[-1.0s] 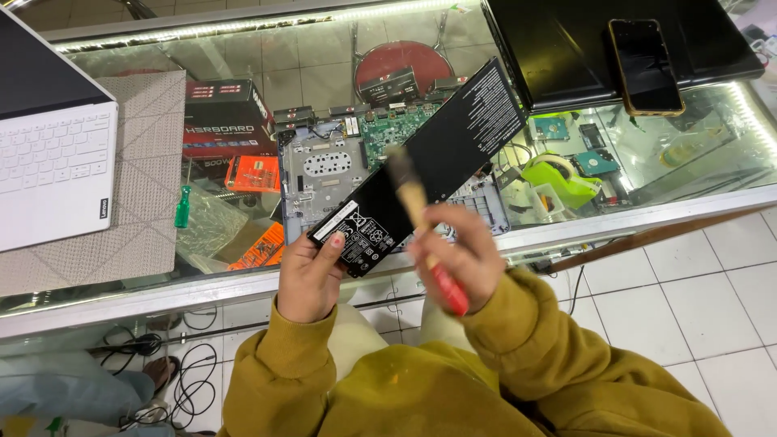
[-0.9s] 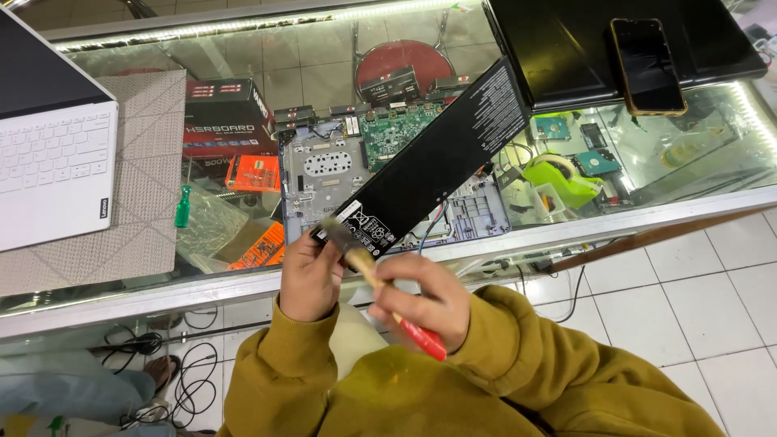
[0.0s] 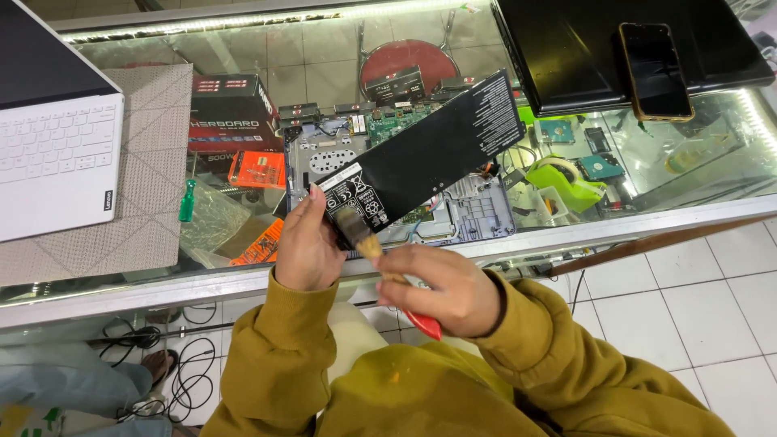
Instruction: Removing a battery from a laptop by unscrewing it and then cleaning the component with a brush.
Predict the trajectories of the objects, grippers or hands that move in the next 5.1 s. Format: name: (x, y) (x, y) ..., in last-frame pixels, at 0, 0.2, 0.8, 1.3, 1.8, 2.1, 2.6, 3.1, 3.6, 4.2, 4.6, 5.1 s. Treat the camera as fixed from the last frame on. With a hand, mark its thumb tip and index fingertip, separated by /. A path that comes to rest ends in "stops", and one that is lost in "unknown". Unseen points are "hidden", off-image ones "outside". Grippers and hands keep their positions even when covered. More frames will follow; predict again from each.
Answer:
black laptop battery: (420, 159) (413, 165) (413, 160) (402, 153) (404, 149) (404, 146) (410, 177) (421, 178) (420, 178) (400, 193) (395, 184) (368, 155)
wooden brush with red-tipped handle: (387, 272) (393, 253) (429, 254) (477, 241) (478, 247) (458, 270) (480, 207) (537, 198) (540, 206) (564, 176) (549, 194) (464, 220)
left hand: (315, 190)/(340, 202) (317, 183)/(352, 192) (303, 181)/(345, 176) (304, 191)/(327, 176) (309, 198)/(330, 191) (308, 196)/(329, 191) (311, 237)/(319, 224) (326, 246)/(338, 220) (344, 269)/(356, 241) (315, 280)/(331, 252) (272, 257)/(284, 243) (261, 221)/(274, 204)
right hand: (382, 298)/(382, 291) (389, 278)/(390, 271) (424, 267)/(421, 261) (475, 248)/(476, 247) (475, 261)/(476, 252) (456, 278)/(453, 271) (470, 220)/(475, 218) (542, 205)/(539, 205) (543, 205)/(538, 204) (579, 177)/(572, 174) (541, 211)/(548, 203) (456, 238)/(454, 233)

